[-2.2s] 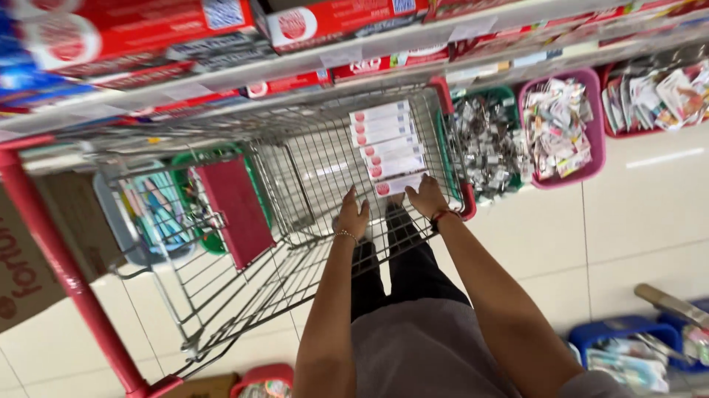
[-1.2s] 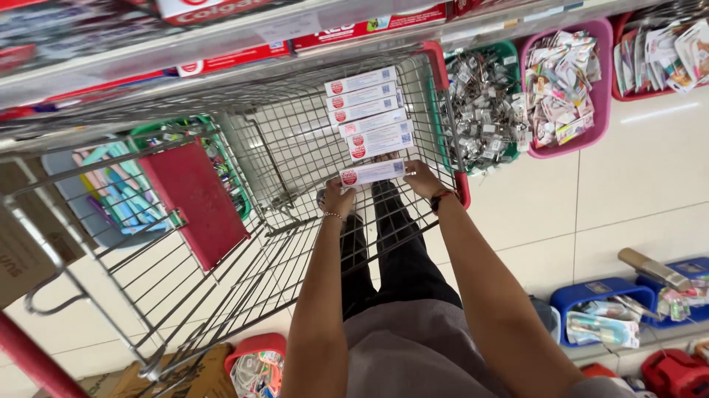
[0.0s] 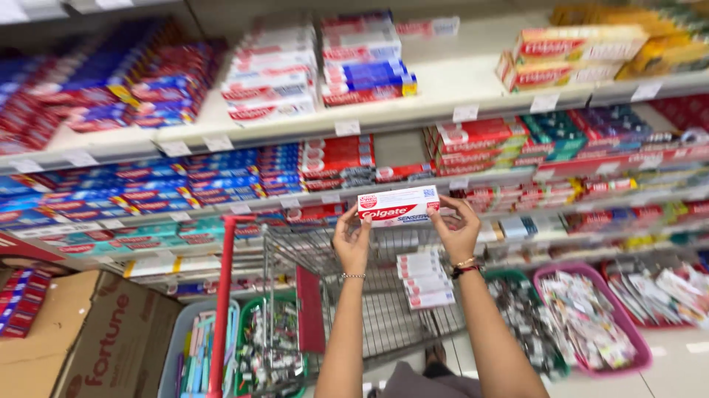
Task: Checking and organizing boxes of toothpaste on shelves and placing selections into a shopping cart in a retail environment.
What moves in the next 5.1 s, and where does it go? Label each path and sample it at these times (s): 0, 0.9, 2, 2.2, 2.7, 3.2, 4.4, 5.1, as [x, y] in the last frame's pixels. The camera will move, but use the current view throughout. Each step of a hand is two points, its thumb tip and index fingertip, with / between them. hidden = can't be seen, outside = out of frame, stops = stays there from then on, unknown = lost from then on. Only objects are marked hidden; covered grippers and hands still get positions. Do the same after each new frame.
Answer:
large white Colgate Sensitive box: [398, 207] [452, 52] [443, 62] stops
slim white Colgate Sensitive box: [431, 298] [431, 298] [431, 298] [431, 298] [431, 298] [408, 292] [379, 240] [366, 139]
left hand: [369, 219]/[357, 206] [416, 64]/[404, 36] [429, 131]/[425, 102] [420, 171]/[414, 142] [392, 250]/[388, 225] [392, 291]/[377, 284] [349, 248]/[345, 239] [319, 154]/[307, 137]
right hand: [428, 211]/[436, 196] [491, 55]/[509, 27] [443, 125]/[455, 94] [431, 166]/[441, 138] [415, 245]/[417, 228] [422, 288]/[435, 275] [404, 242]/[407, 228] [410, 143]/[418, 123]

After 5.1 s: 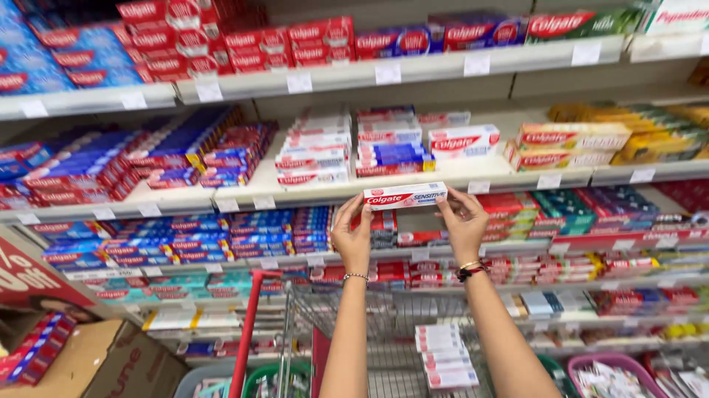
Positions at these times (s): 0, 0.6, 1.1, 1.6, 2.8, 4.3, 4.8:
slim white Colgate Sensitive box: [405, 196] [388, 146] [382, 142] [385, 136] stops
slim white Colgate Sensitive box: [452, 378] hidden hidden hidden [444, 341] [414, 286] [402, 226]
left hand: [369, 205]/[360, 192] [356, 155]/[351, 143] [361, 160]/[345, 141] [394, 192]/[392, 167] [421, 334]/[410, 325] [391, 295]/[384, 292] [373, 236]/[366, 230]
right hand: [439, 199]/[445, 185] [419, 146]/[423, 136] [414, 142]/[416, 136] [416, 190]/[418, 169] [454, 336]/[464, 328] [438, 283]/[440, 273] [431, 227]/[436, 216]

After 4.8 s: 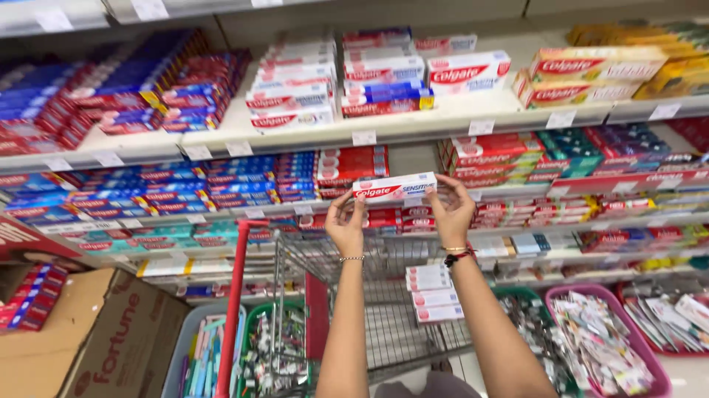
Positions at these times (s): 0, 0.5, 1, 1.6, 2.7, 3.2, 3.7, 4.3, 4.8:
slim white Colgate Sensitive box: [394, 188] [379, 101] [371, 94] [369, 82] stops
large white Colgate Sensitive box: [439, 313] [439, 313] [439, 313] [439, 313] [439, 313] [426, 325] [411, 312] [410, 265] [401, 194]
left hand: [361, 198]/[352, 191] [345, 110]/[329, 94] [335, 102]/[330, 91] [365, 138]/[368, 117] [399, 296]/[385, 281] [410, 326]/[400, 309] [395, 310]/[383, 296] [384, 265]/[371, 254] [356, 203]/[345, 184]
right hand: [429, 189]/[436, 177] [421, 106]/[428, 91] [411, 95]/[414, 84] [408, 125]/[414, 103] [442, 295]/[451, 292] [448, 317]/[453, 312] [434, 313]/[439, 296] [438, 266]/[445, 253] [438, 202]/[448, 182]

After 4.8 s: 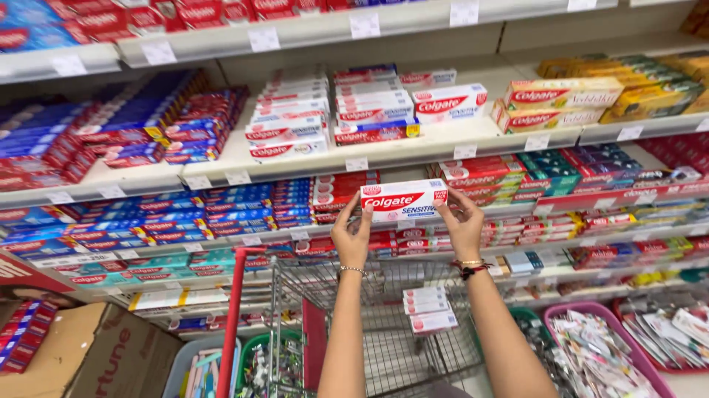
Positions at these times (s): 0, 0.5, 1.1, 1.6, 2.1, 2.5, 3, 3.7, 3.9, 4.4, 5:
large white Colgate Sensitive box: [404, 201] [317, 105] [281, 91] [289, 74] stops
slim white Colgate Sensitive box: [433, 322] [433, 322] [433, 322] [433, 322] [433, 322] [433, 322] [433, 322] [406, 329] [409, 326] [408, 307] [407, 252]
left hand: [369, 207]/[358, 192] [280, 107]/[266, 91] [247, 93]/[242, 82] [265, 102]/[240, 83] [370, 173]/[364, 148] [416, 229]/[415, 206] [407, 299]/[398, 279] [387, 318]/[372, 310] [389, 325]/[379, 316] [388, 310]/[381, 302] [382, 259]/[377, 252]
right hand: [436, 204]/[444, 188] [356, 109]/[364, 86] [313, 91]/[320, 74] [320, 84]/[328, 65] [381, 169]/[387, 141] [428, 228]/[431, 207] [434, 298]/[441, 285] [424, 308]/[427, 300] [426, 314]/[429, 300] [431, 299]/[434, 288] [434, 250]/[439, 236]

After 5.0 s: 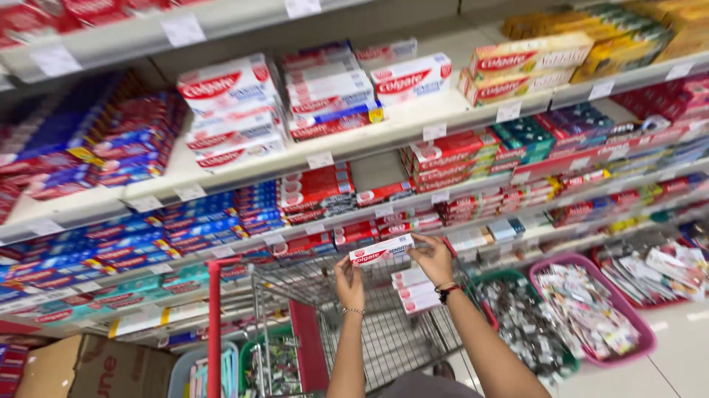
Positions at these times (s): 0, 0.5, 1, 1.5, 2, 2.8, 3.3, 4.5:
slim white Colgate Sensitive box: [381, 251] [359, 186] [334, 89] [310, 53] [304, 67] stops
slim white Colgate Sensitive box: [422, 302] [422, 302] [422, 302] [422, 302] [422, 302] [422, 302] [422, 302] [400, 293]
left hand: [355, 263]/[350, 256] [323, 201]/[312, 187] [290, 100]/[280, 86] [285, 72]/[267, 47] [291, 73]/[271, 56] [353, 141]/[337, 108] [380, 243]/[374, 220] [380, 297]/[368, 281]
right hand: [407, 249]/[411, 233] [393, 189]/[397, 170] [372, 93]/[380, 70] [352, 49]/[347, 30] [345, 61]/[333, 49] [377, 132]/[380, 98] [403, 239]/[405, 216] [416, 288]/[414, 269]

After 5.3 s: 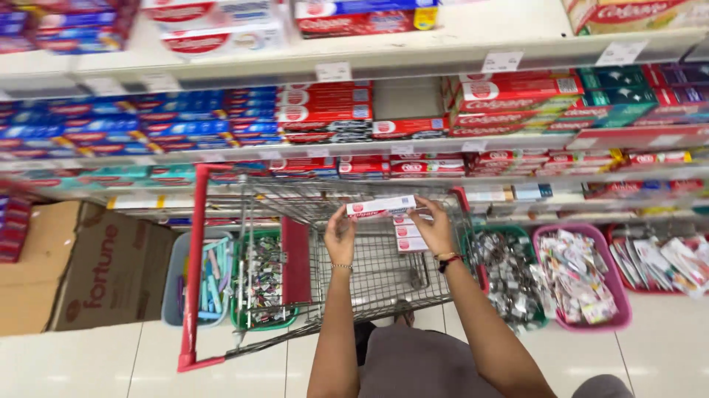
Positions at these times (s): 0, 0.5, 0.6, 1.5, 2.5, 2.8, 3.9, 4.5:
slim white Colgate Sensitive box: [381, 207] [300, 184] [279, 173] [185, 7] outside stops
slim white Colgate Sensitive box: [413, 244] [413, 244] [413, 244] [413, 244] [413, 244] [413, 244] [405, 243] [400, 224]
left hand: [355, 219]/[345, 206] [273, 190]/[261, 175] [252, 181]/[237, 163] [148, 18]/outside [346, 197]/[338, 169] [374, 215]/[369, 191] [389, 223]/[378, 206] [379, 230]/[371, 222]
right hand: [409, 214]/[414, 199] [338, 187]/[345, 168] [323, 178]/[329, 155] [256, 10]/outside [367, 193]/[379, 164] [409, 209]/[420, 188] [425, 222]/[430, 201] [426, 224]/[431, 211]

